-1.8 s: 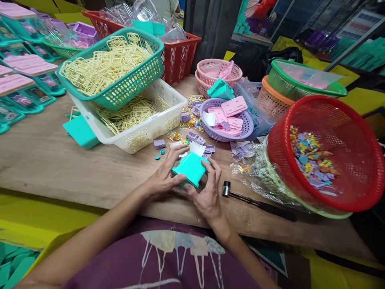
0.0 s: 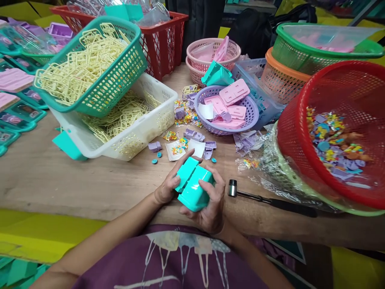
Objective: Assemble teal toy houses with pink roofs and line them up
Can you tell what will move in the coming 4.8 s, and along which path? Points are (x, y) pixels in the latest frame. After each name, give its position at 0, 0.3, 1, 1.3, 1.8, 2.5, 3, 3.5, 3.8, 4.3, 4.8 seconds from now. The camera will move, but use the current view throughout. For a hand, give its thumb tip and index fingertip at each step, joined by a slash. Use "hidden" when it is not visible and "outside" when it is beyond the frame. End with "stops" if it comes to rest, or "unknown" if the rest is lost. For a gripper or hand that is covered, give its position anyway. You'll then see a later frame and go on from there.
left hand: (180, 179)/(192, 151) (183, 185)/(194, 153) (183, 194)/(194, 156) (185, 192)/(196, 157) (183, 192)/(198, 158) (184, 192)/(199, 159) (184, 193)/(197, 159) (188, 189)/(198, 157) (189, 184)/(197, 155) (188, 181)/(195, 152) (187, 178)/(194, 152)
right hand: (182, 209)/(201, 181) (187, 211)/(204, 185) (183, 214)/(200, 193) (188, 211)/(201, 192) (187, 208)/(201, 196) (188, 207)/(203, 196) (188, 204)/(194, 199) (204, 228)/(205, 187) (206, 204)/(204, 181) (209, 187)/(211, 175) (209, 185)/(206, 173)

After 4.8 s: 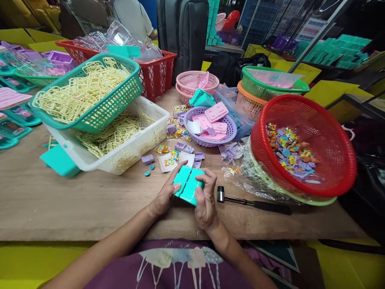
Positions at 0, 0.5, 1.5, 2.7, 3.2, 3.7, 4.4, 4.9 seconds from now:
teal toy house body: (189, 185) (184, 185) (175, 187) (171, 186) (172, 183) (171, 184) (189, 192) (185, 202)
left hand: (180, 184)/(186, 162) (180, 192)/(181, 162) (182, 197)/(176, 171) (179, 198)/(172, 174) (133, 178)/(157, 164) (156, 182)/(165, 169) (193, 202)/(190, 182) (188, 210)/(186, 177)
right hand: (199, 189)/(197, 179) (193, 193)/(200, 176) (163, 190)/(170, 177) (155, 202)/(167, 176) (193, 181)/(182, 175) (166, 208)/(182, 162) (186, 195)/(182, 177) (211, 179)/(193, 170)

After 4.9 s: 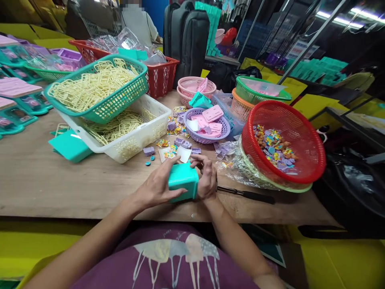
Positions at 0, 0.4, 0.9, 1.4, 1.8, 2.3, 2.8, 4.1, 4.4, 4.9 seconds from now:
teal toy house body: (183, 181) (179, 178) (184, 179) (187, 175) (187, 175) (184, 180) (182, 177) (176, 171) (180, 174) (181, 174)
small black-handled mallet: (244, 193) (244, 193) (242, 193) (226, 198) (228, 186) (214, 178) (226, 195) (200, 182) (194, 181) (214, 185)
left hand: (185, 190)/(185, 161) (179, 205)/(192, 182) (184, 191)/(195, 166) (190, 188)/(194, 161) (191, 188)/(193, 161) (184, 194)/(174, 154) (180, 188)/(179, 159) (176, 171)/(175, 153) (186, 187)/(186, 157) (189, 184)/(186, 160)
right hand: (206, 162)/(191, 156) (191, 167)/(186, 159) (239, 195)/(237, 184) (236, 205)/(229, 199) (232, 192)/(226, 185) (216, 182)/(212, 178) (234, 201)/(226, 195) (193, 183)/(199, 179) (196, 188)/(195, 187) (222, 194)/(216, 189)

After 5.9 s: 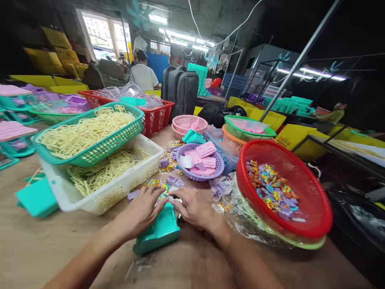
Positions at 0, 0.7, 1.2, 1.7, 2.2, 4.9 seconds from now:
small black-handled mallet: (205, 232) (198, 228) stops
left hand: (167, 199)/(169, 191) (195, 168)/(193, 163) (211, 166)/(212, 163) (260, 181)/(262, 180) (256, 190)/(248, 181) (194, 238)/(188, 235)
right hand: (172, 203)/(169, 196) (196, 168)/(199, 162) (214, 162)/(212, 161) (271, 189)/(266, 180) (275, 200)/(276, 197) unknown

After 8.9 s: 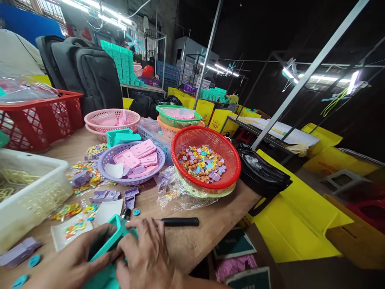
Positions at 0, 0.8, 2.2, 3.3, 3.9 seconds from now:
teal toy house body: (109, 255) (182, 214) (178, 234) outside outside
small brown bear figure: hidden (193, 205) (189, 222) outside outside
clear plastic window cover: (143, 257) (143, 257) (143, 257) (130, 244) (129, 247)
right hand: (118, 262)/(121, 247) (197, 175)/(195, 171) (202, 172)/(202, 166) (104, 255)/(106, 242) (98, 262)/(99, 269)

